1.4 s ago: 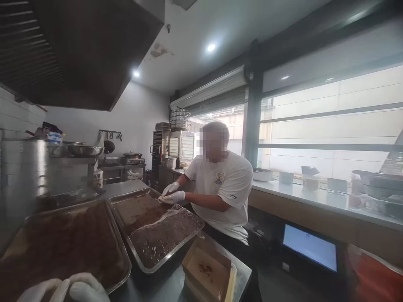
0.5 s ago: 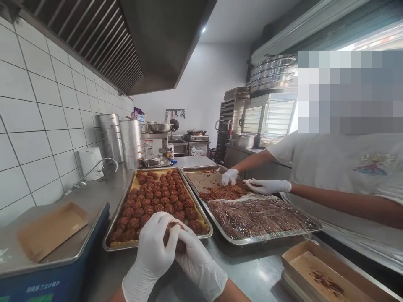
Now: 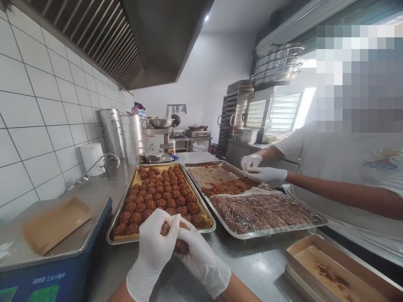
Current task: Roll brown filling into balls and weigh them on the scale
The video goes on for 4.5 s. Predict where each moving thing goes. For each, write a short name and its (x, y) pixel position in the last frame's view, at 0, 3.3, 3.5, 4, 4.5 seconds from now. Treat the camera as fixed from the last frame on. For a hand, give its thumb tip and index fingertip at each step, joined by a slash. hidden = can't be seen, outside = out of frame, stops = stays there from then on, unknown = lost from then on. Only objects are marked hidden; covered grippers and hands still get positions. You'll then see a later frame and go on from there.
left hand: (174, 216)/(170, 227) (165, 238)/(167, 227) (166, 238)/(168, 226) (157, 233)/(163, 231) (59, 201)/(67, 200)
right hand: (169, 232)/(172, 226) (164, 231)/(165, 215) (164, 228)/(165, 214) (166, 228)/(168, 219) (170, 222)/(171, 212)

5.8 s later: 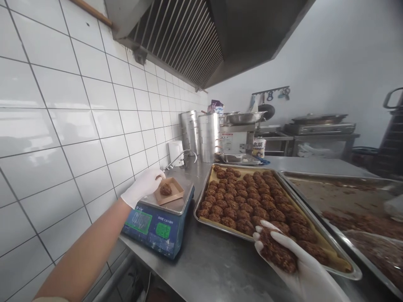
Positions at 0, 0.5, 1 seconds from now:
large lump of brown filling: (277, 251) (277, 251) (279, 262)
left hand: (161, 177)/(164, 183) (165, 181)/(169, 183) (258, 247)/(270, 246)
right hand: (268, 233)/(263, 221) (268, 234)/(263, 221) (270, 244)/(257, 231)

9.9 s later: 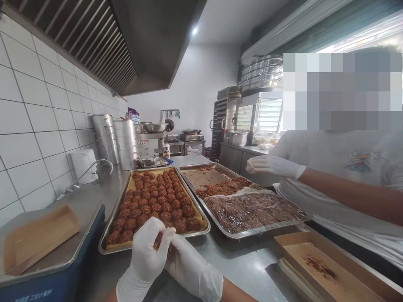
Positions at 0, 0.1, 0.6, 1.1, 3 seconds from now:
left hand: (168, 228)/(168, 234) (167, 226)/(171, 216) (172, 232)/(174, 223) (169, 229)/(165, 237) (88, 223)/(98, 218)
right hand: (166, 228)/(156, 228) (166, 228)/(162, 222) (167, 230)/(164, 225) (161, 234)/(162, 236) (161, 232)/(160, 221)

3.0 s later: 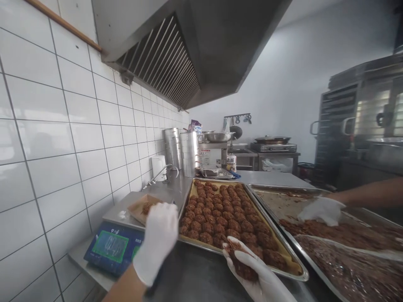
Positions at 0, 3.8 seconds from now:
large lump of brown filling: (242, 261) (239, 278)
left hand: (173, 212)/(177, 212) (225, 270)/(235, 259)
right hand: (233, 248)/(230, 237) (227, 257)/(216, 245)

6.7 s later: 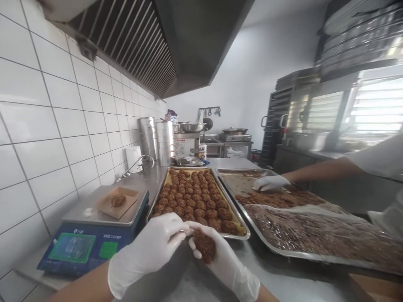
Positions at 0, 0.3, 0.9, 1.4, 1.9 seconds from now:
large lump of brown filling: (204, 245) (206, 254) (207, 250) (207, 246) hidden
left hand: (182, 231)/(190, 235) (194, 241)/(202, 244) (169, 206)/(170, 205) (119, 195)/(119, 201) (108, 184)/(114, 188)

